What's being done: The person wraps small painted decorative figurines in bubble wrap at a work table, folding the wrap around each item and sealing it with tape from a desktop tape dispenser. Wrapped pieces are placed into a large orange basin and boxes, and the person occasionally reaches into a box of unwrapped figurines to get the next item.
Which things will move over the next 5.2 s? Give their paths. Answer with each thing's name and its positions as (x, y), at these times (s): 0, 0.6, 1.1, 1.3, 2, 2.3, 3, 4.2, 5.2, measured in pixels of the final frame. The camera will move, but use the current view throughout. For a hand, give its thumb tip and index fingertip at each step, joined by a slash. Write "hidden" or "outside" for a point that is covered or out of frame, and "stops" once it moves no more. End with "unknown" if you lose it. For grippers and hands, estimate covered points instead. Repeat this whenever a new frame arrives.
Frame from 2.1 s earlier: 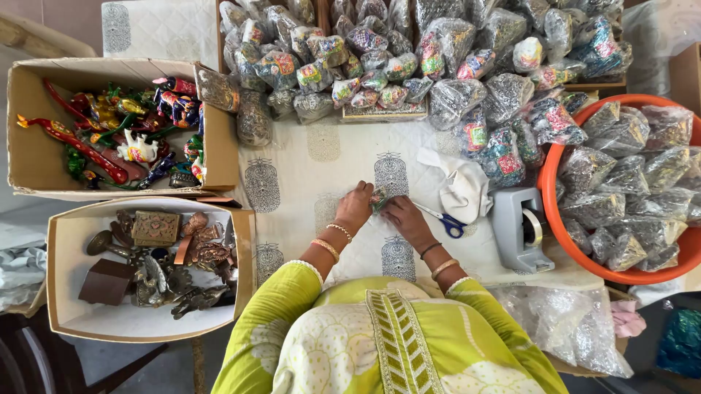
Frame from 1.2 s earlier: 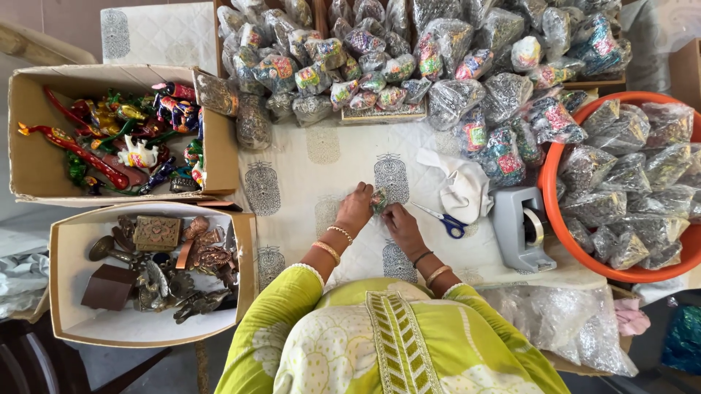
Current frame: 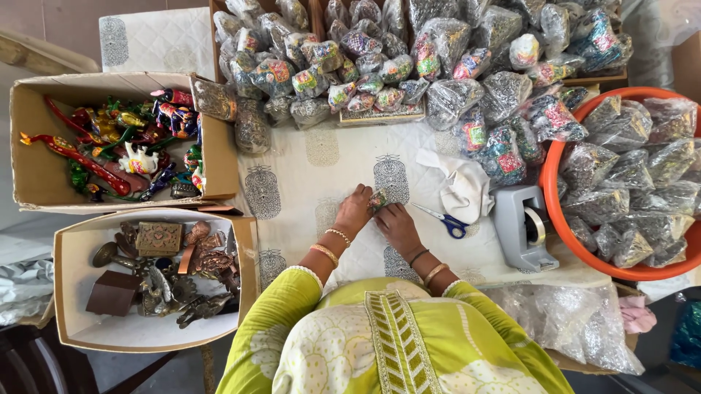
right hand: (377, 220)/(378, 215) (376, 211)/(376, 204) (382, 211)/(380, 204) (382, 209)/(383, 200) (378, 218)/(379, 211) (380, 221)/(382, 209) (380, 217)/(380, 210) (368, 210)/(370, 192) (379, 206)/(389, 193)

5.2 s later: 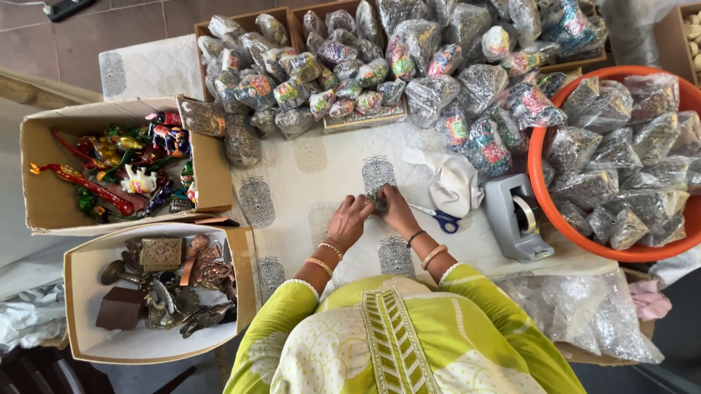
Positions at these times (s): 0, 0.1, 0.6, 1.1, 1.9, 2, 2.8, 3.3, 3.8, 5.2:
left hand: (359, 215)/(372, 204) (357, 216)/(377, 208) (359, 215)/(374, 213) (361, 213)/(374, 208) (362, 210)/(375, 205) (362, 211)/(375, 206) (363, 210)/(377, 204) (366, 209)/(378, 205) (368, 211)/(378, 204) (371, 212)/(372, 186)
right hand: (373, 209)/(382, 196) (374, 207)/(382, 195) (395, 208)/(395, 203) (533, 242)/(534, 240) (541, 251)/(544, 250) (541, 252)/(544, 252) (543, 266)/(544, 265) (467, 261)/(464, 257) (382, 210)/(384, 207) (379, 203)/(389, 193)

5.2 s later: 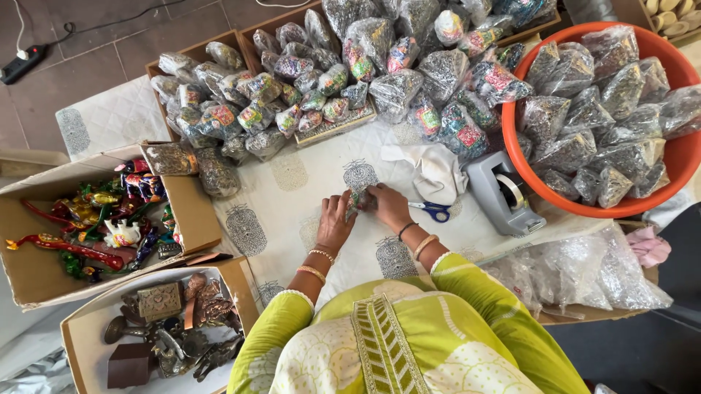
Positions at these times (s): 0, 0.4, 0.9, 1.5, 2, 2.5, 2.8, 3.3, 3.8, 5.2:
left hand: (354, 216)/(349, 190) (354, 217)/(349, 190) (353, 216)/(348, 190) (352, 217)/(345, 189) (352, 213)/(344, 191) (353, 222)/(340, 203) (353, 222)/(346, 203) (353, 224)/(349, 210) stops
right hand: (359, 206)/(368, 194) (365, 208)/(360, 203) (359, 215)/(358, 207) (353, 211)/(354, 190) (356, 208)/(343, 193) (352, 205)/(343, 195) (355, 209)/(344, 194) (353, 206)/(343, 194) (357, 207)/(346, 194) (555, 224)/(558, 218)

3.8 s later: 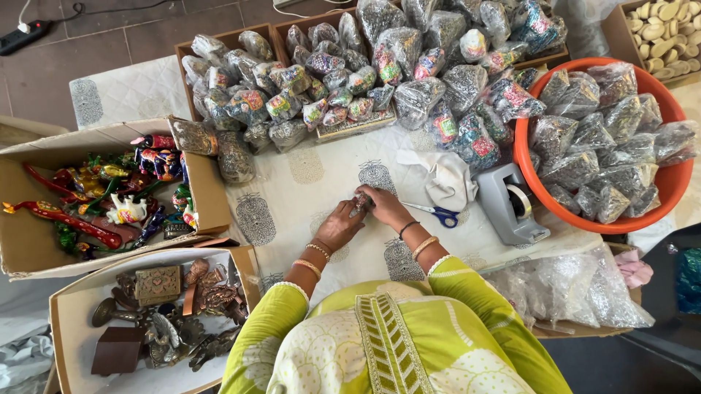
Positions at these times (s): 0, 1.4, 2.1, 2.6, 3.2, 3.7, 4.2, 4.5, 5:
right hand: (367, 205)/(357, 191) (555, 235)/(559, 230) (549, 229)/(548, 229) (545, 245)/(550, 244) (536, 254)/(535, 255) (383, 225)/(385, 220) (368, 213)/(364, 205) (367, 211)/(365, 193) (366, 210)/(367, 200)

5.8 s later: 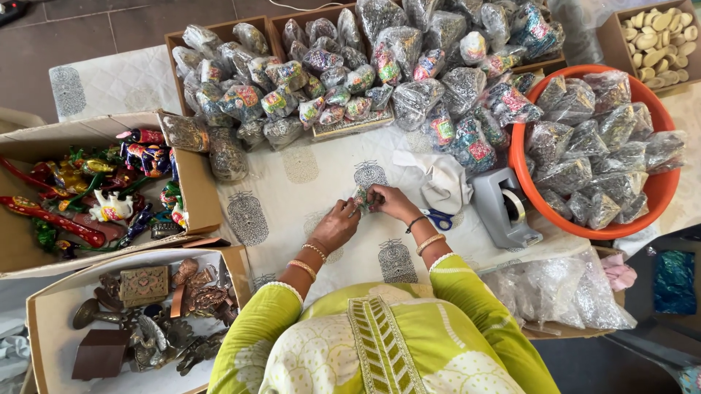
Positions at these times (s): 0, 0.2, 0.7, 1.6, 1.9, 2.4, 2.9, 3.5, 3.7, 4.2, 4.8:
small colorful figurine in bubble wrap: (364, 199) (363, 198) (362, 200) (361, 202) (361, 194) (357, 201) (331, 199) (261, 167) (258, 163) (251, 154) (248, 154)
left hand: (353, 222)/(358, 211) (353, 223)/(356, 212) (354, 223)/(358, 207) (355, 205)/(339, 185) (359, 211)/(353, 190) (349, 202)/(353, 199) (331, 203)/(325, 188) (266, 169)/(251, 160) (261, 168)/(251, 155) (241, 160)/(245, 148) (247, 159)/(231, 145)
right hand: (372, 209)/(371, 200) (373, 209)/(369, 202) (368, 206)/(367, 203) (363, 210)/(361, 197) (376, 196)/(371, 196) (370, 206)/(368, 190) (362, 207)/(362, 194) (360, 225)/(357, 213) stops

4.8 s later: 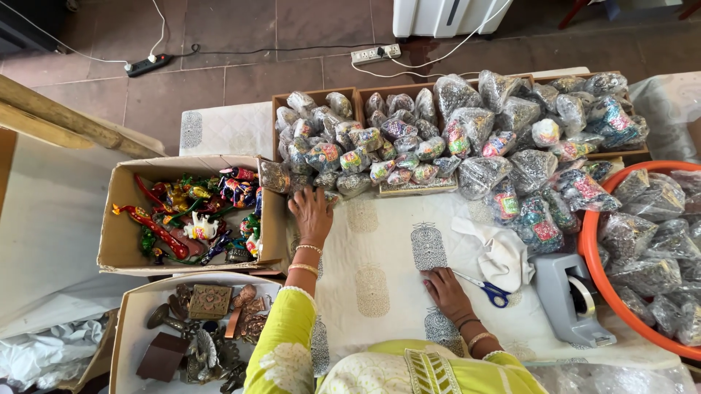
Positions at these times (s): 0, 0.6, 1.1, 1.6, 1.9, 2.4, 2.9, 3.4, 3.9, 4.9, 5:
small colorful figurine in bubble wrap: (329, 199) (338, 186) stops
left hand: (329, 204)/(319, 190) (401, 291)/(388, 263) (404, 288)/(394, 260) (415, 290)/(407, 264) (415, 292)/(407, 266) (406, 294)/(399, 269) (400, 298)/(395, 272) stops
right hand: (426, 283)/(423, 271) (432, 278)/(432, 268) (470, 271)/(481, 252) (546, 350)/(552, 339) (591, 384)/(610, 378) (597, 374)/(593, 379) (509, 391)/(509, 391) (525, 369)/(541, 356) (487, 391)/(488, 382) (524, 383)/(527, 377) (502, 377)/(501, 371)

